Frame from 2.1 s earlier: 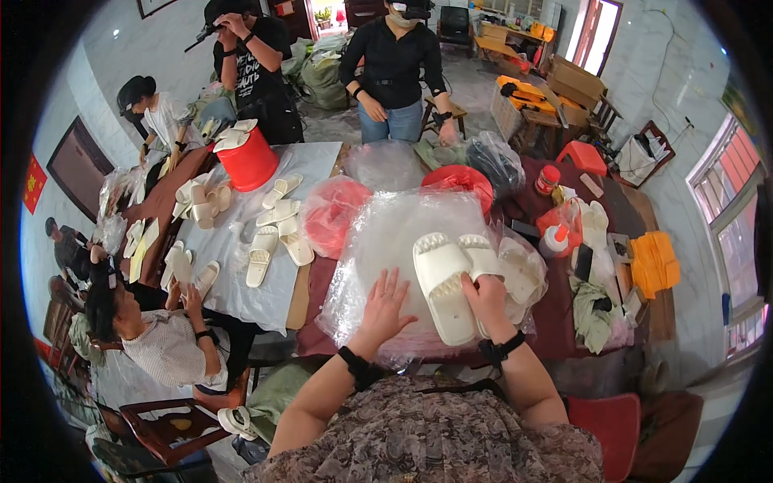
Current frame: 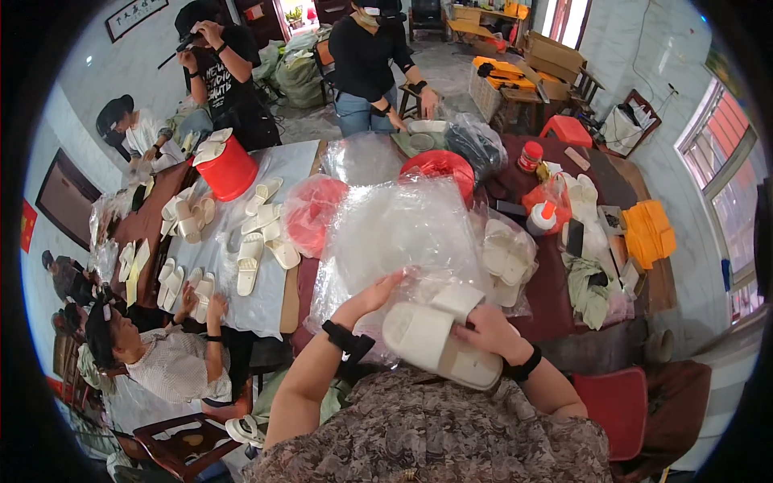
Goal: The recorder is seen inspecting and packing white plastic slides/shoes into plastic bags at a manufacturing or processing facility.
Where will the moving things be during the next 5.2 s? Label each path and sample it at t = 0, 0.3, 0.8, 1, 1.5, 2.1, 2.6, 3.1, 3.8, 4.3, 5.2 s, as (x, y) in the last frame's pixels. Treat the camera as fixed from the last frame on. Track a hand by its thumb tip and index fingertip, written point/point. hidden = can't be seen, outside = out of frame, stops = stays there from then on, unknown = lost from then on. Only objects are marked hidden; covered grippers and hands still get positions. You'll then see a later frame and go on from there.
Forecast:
pair of white slides: (441, 336) (462, 312) (430, 262) (409, 249) (404, 251) (404, 251) (404, 249) (417, 247) (487, 244) (495, 249) (495, 249)
clear plastic bag: (401, 248) (400, 246) (409, 246) (400, 251) (399, 258) (406, 257) (405, 258) (415, 253) (489, 249) (499, 252) (499, 252)
left hand: (401, 273)/(413, 273) (410, 283)/(422, 271) (444, 313)/(466, 295) (426, 318)/(448, 301) (383, 301)/(357, 269) (367, 306)/(345, 279) (377, 304)/(353, 272) (397, 324)/(371, 282) (401, 328)/(385, 291) (392, 323)/(377, 291) (295, 265)/(294, 271)
right hand: (453, 330)/(461, 325) (461, 306)/(470, 305) (448, 279)/(439, 272) (415, 272)/(413, 252) (430, 351)/(421, 333) (486, 294)/(486, 290) (418, 284)/(429, 259) (451, 271)/(451, 265) (492, 266)/(497, 250) (407, 306)/(409, 278) (412, 314)/(415, 282)

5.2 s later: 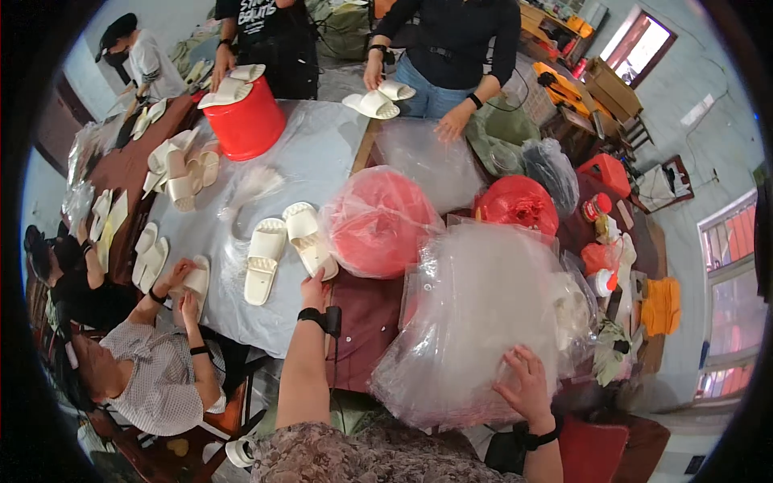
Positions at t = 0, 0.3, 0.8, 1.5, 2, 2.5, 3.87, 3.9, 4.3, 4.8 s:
pair of white slides: (287, 250) (284, 251) (283, 296) (523, 336) (517, 322) (504, 312) (517, 315) (517, 314) (516, 316) (509, 308)
left hand: (322, 268)/(316, 270) (304, 270)/(303, 268) (275, 357)/(276, 341) (540, 373)/(536, 359) (469, 353)/(459, 331) (440, 350)/(426, 320) (476, 385)/(464, 341) (477, 385)/(464, 341) (475, 383)/(470, 340) (477, 385)/(471, 339)
right hand: (496, 387)/(509, 356) (497, 385)/(510, 355) (490, 378)/(502, 350) (483, 374)/(495, 345) (492, 380)/(500, 352) (515, 390)/(495, 378) (494, 313)/(512, 306) (495, 312)/(511, 305) (508, 322)/(513, 308) (492, 315)/(507, 300)

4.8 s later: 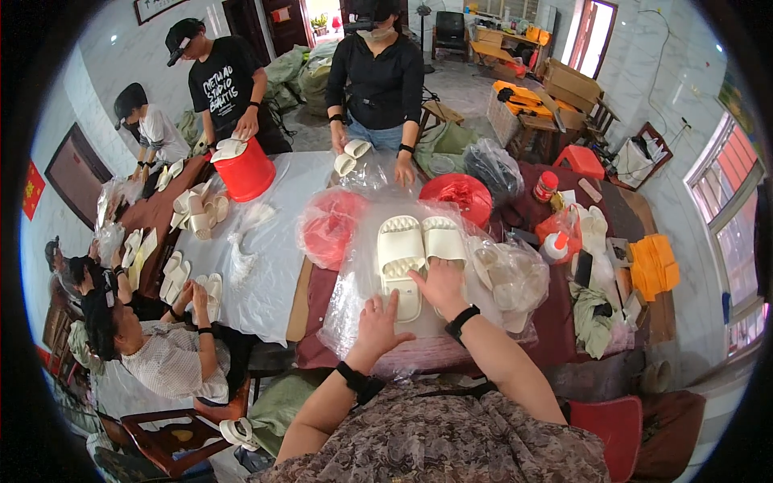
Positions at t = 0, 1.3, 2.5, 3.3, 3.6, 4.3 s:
pair of white slides: (422, 261) (479, 315) (463, 338) (437, 342) (455, 335) (441, 294)
clear plastic bag: (405, 280) (401, 265) (407, 263) (406, 255) (408, 260) (420, 256)
left hand: (413, 337)/(394, 290) (413, 301)/(414, 288) (418, 314)/(423, 290) (408, 292)/(416, 283) (410, 289)/(422, 284) (454, 322)/(471, 311)
right hand: (414, 272)/(430, 262) (496, 329)/(493, 317) (475, 345)/(478, 343) (456, 348)/(457, 338) (462, 340)/(471, 336) (449, 321)/(452, 314)

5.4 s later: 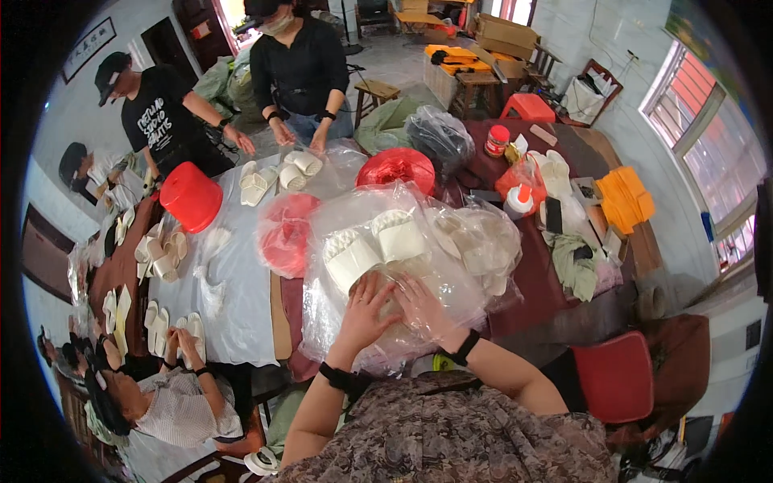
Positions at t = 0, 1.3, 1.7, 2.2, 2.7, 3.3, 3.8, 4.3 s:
pair of white slides: (473, 244) (473, 244) (457, 244) (478, 256) (513, 259) (508, 267) (509, 277) (504, 282)
clear plastic bag: (477, 248) (477, 248) (464, 250) (481, 263) (517, 269) (513, 276) (511, 286) (506, 290)
bagged pair of white slides: hidden (519, 236) (505, 243) (512, 261) (530, 274) (539, 273) (540, 282) (541, 284)
bagged pair of white slides: hidden hidden hidden (442, 226) (442, 245) (458, 285) (467, 294) (466, 309)
left hand: (400, 317)/(391, 284) (508, 270)/(483, 248) (483, 274)/(450, 261) (495, 313)/(482, 288) (442, 284)/(420, 278) (479, 321)/(471, 309) (478, 327)/(455, 323) (492, 330)/(485, 332)
right hand: (400, 316)/(398, 290) (512, 292)/(509, 283) (508, 256)/(509, 267) (493, 285)/(483, 291) (532, 285)/(523, 287) (532, 292)/(523, 296) (525, 304)/(517, 308) (521, 307)/(512, 312)

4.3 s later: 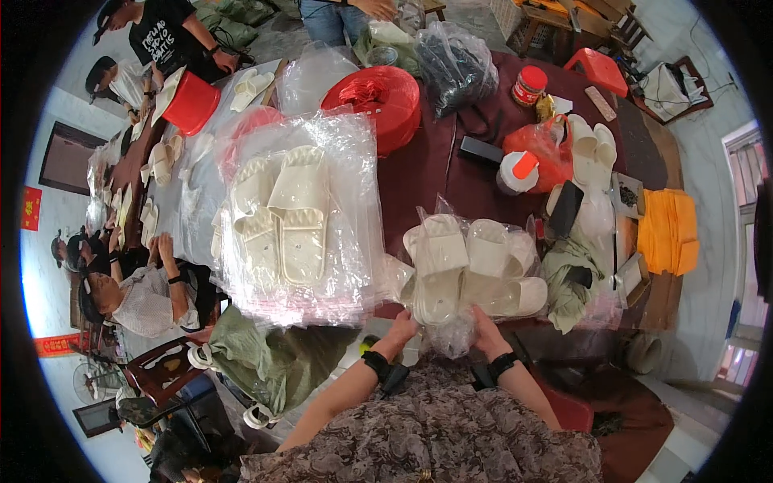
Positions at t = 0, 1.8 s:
pair of white slides: (461, 266) (266, 406)
clear plastic bag: (459, 278) (276, 405)
bagged pair of white slides: (505, 290) (268, 370)
bagged pair of white slides: (402, 280) (320, 448)
left hand: (424, 316)/(421, 312) (324, 394)/(313, 391)
right hand: (470, 305)/(459, 305) (277, 405)/(280, 404)

